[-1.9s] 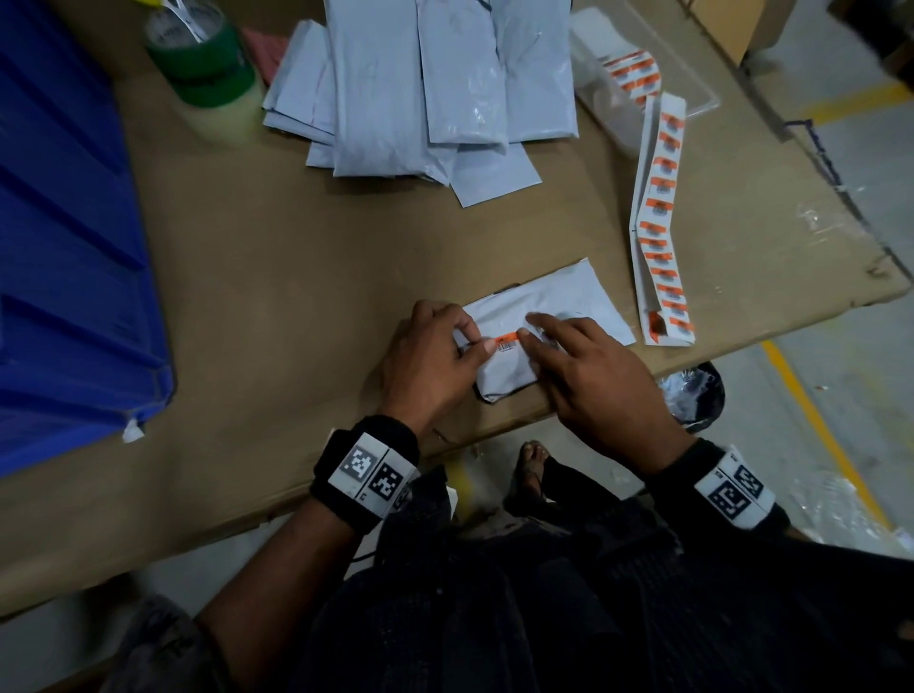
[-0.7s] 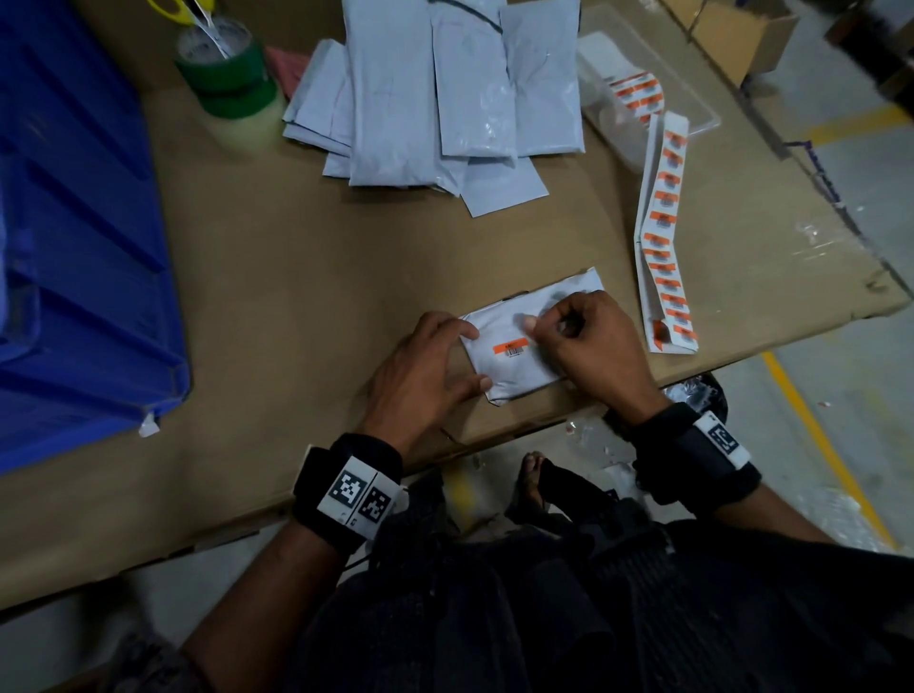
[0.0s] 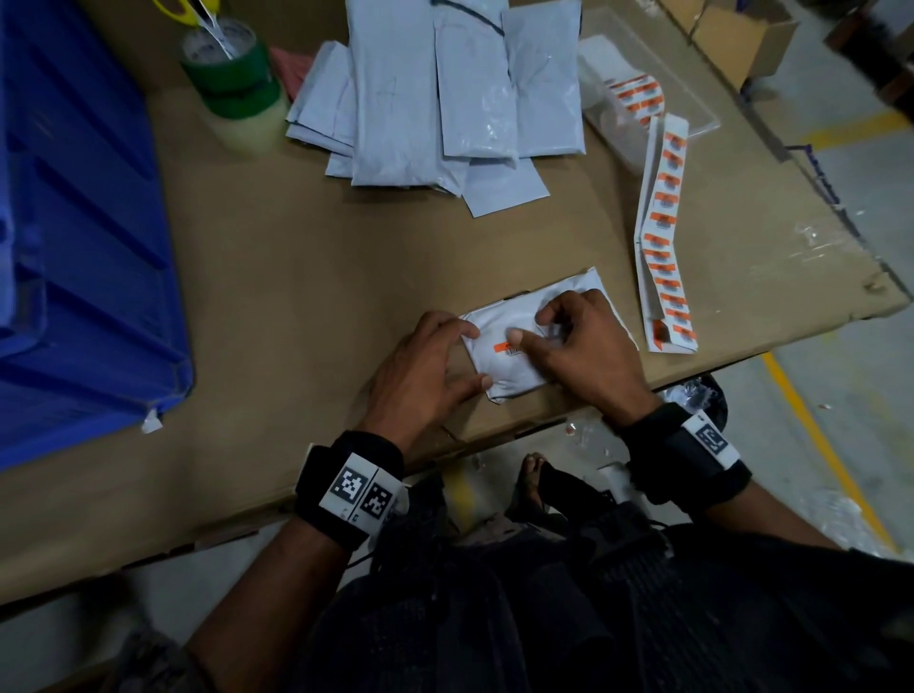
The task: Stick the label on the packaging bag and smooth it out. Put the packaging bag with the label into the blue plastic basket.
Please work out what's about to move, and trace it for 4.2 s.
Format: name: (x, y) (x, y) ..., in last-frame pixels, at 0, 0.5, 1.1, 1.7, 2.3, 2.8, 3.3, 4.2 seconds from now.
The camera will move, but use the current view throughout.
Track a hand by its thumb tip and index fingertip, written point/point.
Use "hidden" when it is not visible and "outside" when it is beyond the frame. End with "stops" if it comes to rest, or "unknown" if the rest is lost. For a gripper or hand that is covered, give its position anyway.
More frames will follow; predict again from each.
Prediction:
white packaging bag: (540, 333) (540, 333) (538, 333) (543, 336) (502, 387) outside outside outside
left hand: (490, 383)/(478, 339) (488, 383)/(478, 338) (487, 381)/(479, 337) (454, 385)/(462, 354) (338, 384)/(348, 369) outside outside outside
right hand: (513, 335)/(541, 324) (520, 323)/(543, 318) (519, 338)/(537, 318) (547, 417)/(514, 311) (547, 420)/(489, 376) outside outside outside

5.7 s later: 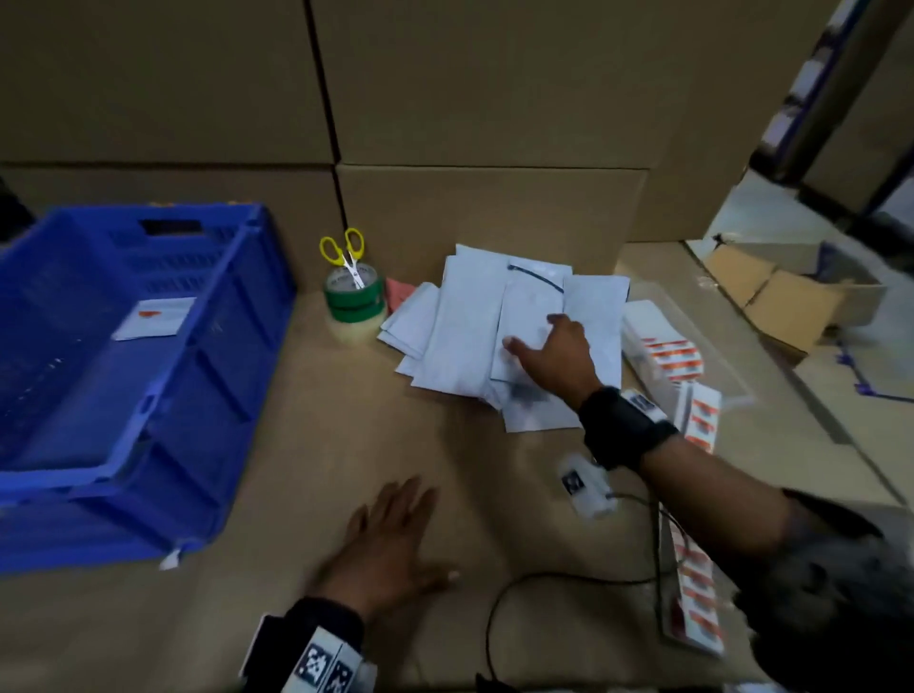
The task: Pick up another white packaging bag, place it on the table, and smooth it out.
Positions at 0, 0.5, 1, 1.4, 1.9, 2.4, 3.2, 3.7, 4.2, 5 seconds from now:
white packaging bag with black stripe: (528, 320) (529, 316) (509, 486) (488, 580) (491, 557) (490, 559) (488, 558) (481, 567) stops
left hand: (454, 573)/(436, 485) (461, 562)/(438, 482) (408, 527)/(418, 478) (419, 542)/(403, 539) (449, 555)/(458, 512) (447, 574)/(452, 518) (475, 576)/(468, 506) (453, 606)/(430, 507) (461, 585)/(469, 519) (444, 581)/(441, 517)
right hand: (505, 344)/(548, 326) (515, 311)/(555, 299) (518, 486)/(492, 454) (518, 632)/(503, 554) (491, 562)/(503, 515) (494, 572)/(508, 520) (525, 566)/(548, 519) (492, 540)/(520, 502) (531, 571)/(552, 529) (473, 585)/(491, 531)

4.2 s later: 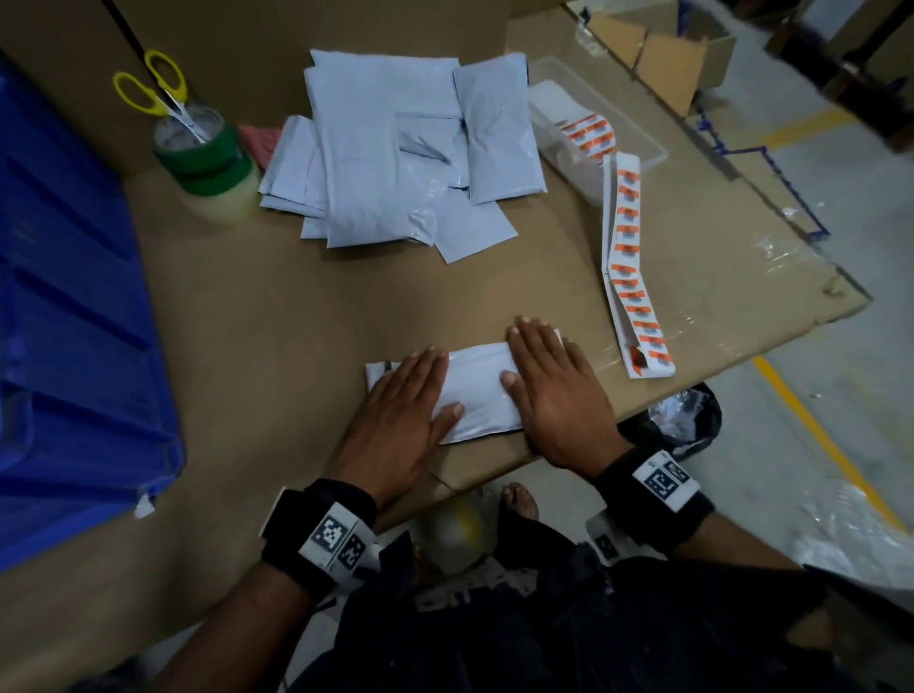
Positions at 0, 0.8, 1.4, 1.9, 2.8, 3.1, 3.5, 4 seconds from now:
white packaging bag with black stripe: (474, 391) (472, 388) (492, 375) (499, 371) (506, 365) (503, 367) (495, 365) (503, 360)
left hand: (459, 407)/(442, 354) (441, 410)/(415, 362) (429, 417)/(417, 368) (441, 401)/(433, 348) (455, 401)/(441, 341) (457, 403)/(441, 342) (457, 400)/(441, 339) (492, 394)/(473, 334)
right hand: (513, 374)/(520, 335) (467, 404)/(467, 356) (452, 421)/(445, 376) (466, 392)/(461, 352) (485, 406)/(474, 361) (496, 394)/(488, 357) (545, 371)/(536, 334) (507, 372)/(533, 309)

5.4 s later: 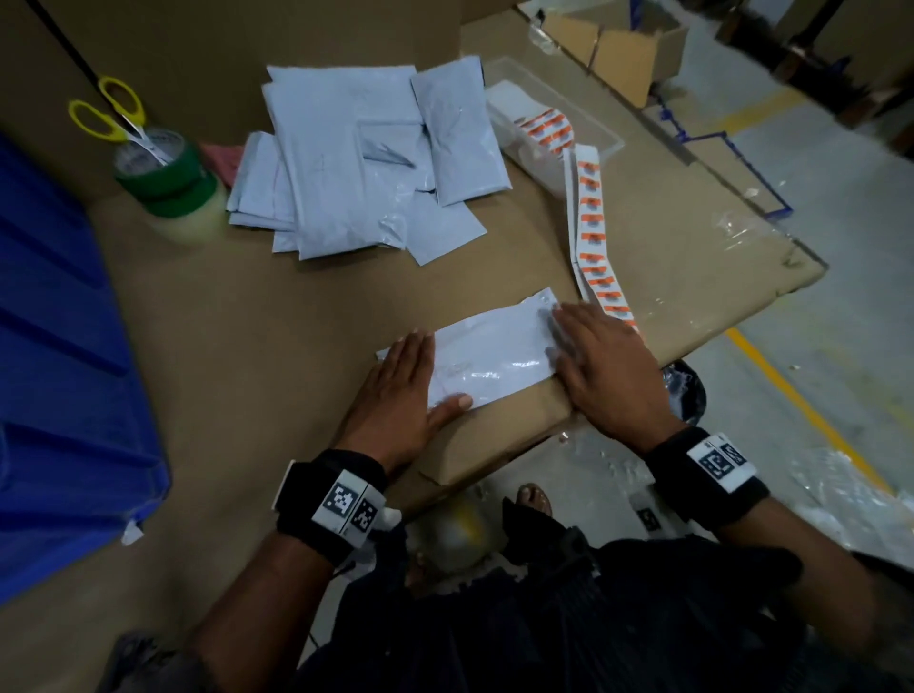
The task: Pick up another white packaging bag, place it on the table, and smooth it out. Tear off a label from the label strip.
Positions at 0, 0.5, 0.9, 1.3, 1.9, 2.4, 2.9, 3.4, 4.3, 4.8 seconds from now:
white packaging bag with black stripe: (478, 357) (491, 355) (499, 353) stops
strip of orange labels: (593, 257) (593, 257) (591, 269) (586, 273) (625, 246) (632, 238) (625, 239) (622, 242) (604, 175) (572, 235)
small orange barcode label: hidden hidden (595, 164) (577, 169) (601, 136) (607, 127) (602, 128) (614, 128) (635, 142) (659, 125)
left hand: (467, 392)/(431, 329) (492, 341)/(492, 301) (557, 229)/(555, 232) (561, 215)/(560, 214) (583, 112)/(577, 85) (595, 101)/(596, 105) (604, 89)/(594, 99) (613, 88)/(588, 98) (596, 107)/(584, 115) (556, 144)/(540, 124)
right hand: (560, 348)/(559, 312) (634, 231)/(630, 220) (595, 195)/(610, 186) (580, 193)/(606, 185) (616, 168)/(634, 147) (628, 134)/(627, 100) (630, 113)/(625, 106) (634, 120)/(628, 122) (655, 117)/(650, 130) (669, 124)/(671, 127)

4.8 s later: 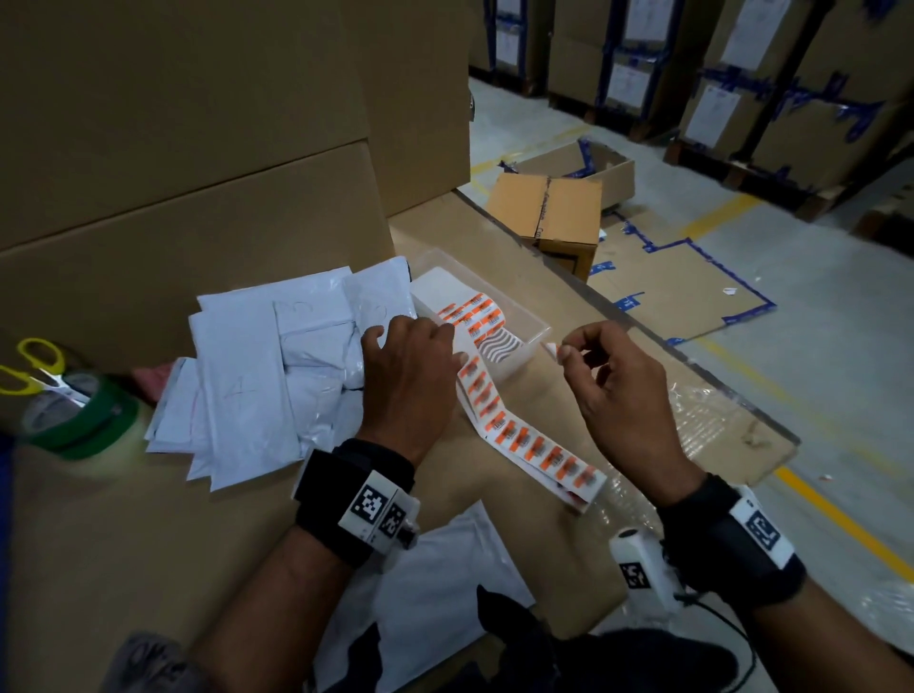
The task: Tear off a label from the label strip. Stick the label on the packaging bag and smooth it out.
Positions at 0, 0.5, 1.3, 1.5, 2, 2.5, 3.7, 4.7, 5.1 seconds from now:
small orange barcode label: (554, 350) (509, 434) (363, 631) (356, 624) (355, 616) (348, 623) (353, 628) (343, 655) (351, 651)
left hand: (461, 361)/(445, 341) (362, 493)/(371, 484) (329, 676)/(325, 632) (332, 680)/(320, 627) (333, 680)/(322, 631) (332, 680)/(322, 634) (357, 686)/(342, 600) outside/(335, 601) outside/(338, 608)
right hand: (564, 350)/(567, 351) (517, 434)/(510, 442) (360, 630)/(375, 633) (349, 624)/(365, 624) (346, 614)/(359, 615) (355, 605)/(366, 597) (371, 615)/(372, 617) (348, 651)/(371, 658) (349, 645)/(373, 644)

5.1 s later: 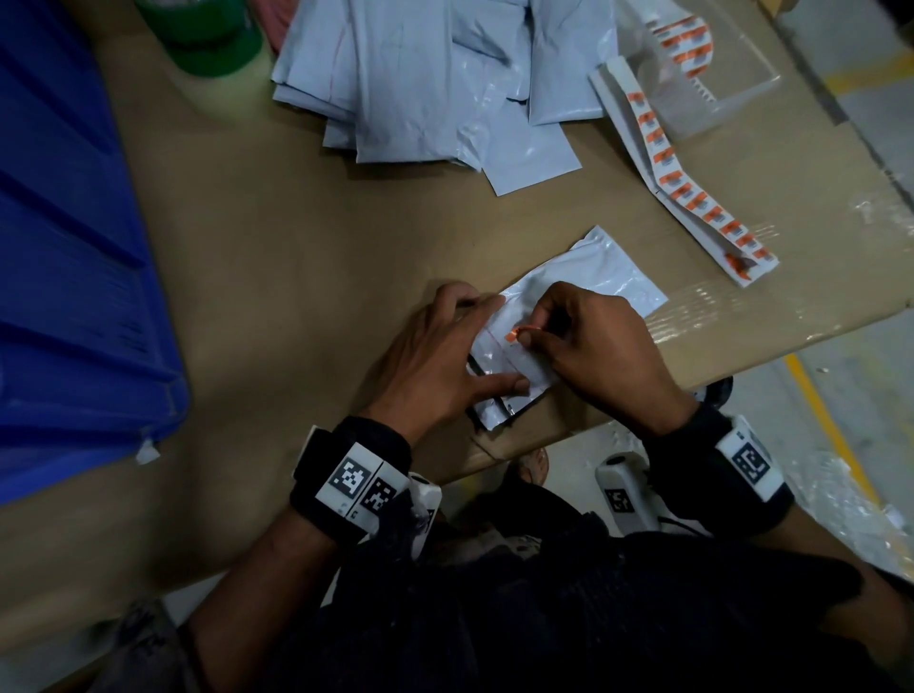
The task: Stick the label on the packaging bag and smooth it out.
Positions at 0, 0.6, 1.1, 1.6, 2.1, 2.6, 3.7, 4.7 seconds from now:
left hand: (529, 385)/(502, 301) (529, 387)/(504, 303) (528, 384)/(500, 300) (512, 394)/(513, 338) (499, 395)/(503, 366) (497, 389)/(502, 364) (519, 393)/(474, 314) (521, 401)/(476, 314)
right hand: (517, 330)/(541, 334) (525, 326)/(545, 330) (519, 340)/(545, 341) (520, 338)/(542, 330) (556, 317)/(558, 318) (577, 383)/(540, 320) (545, 354)/(531, 287) (550, 388)/(530, 353)

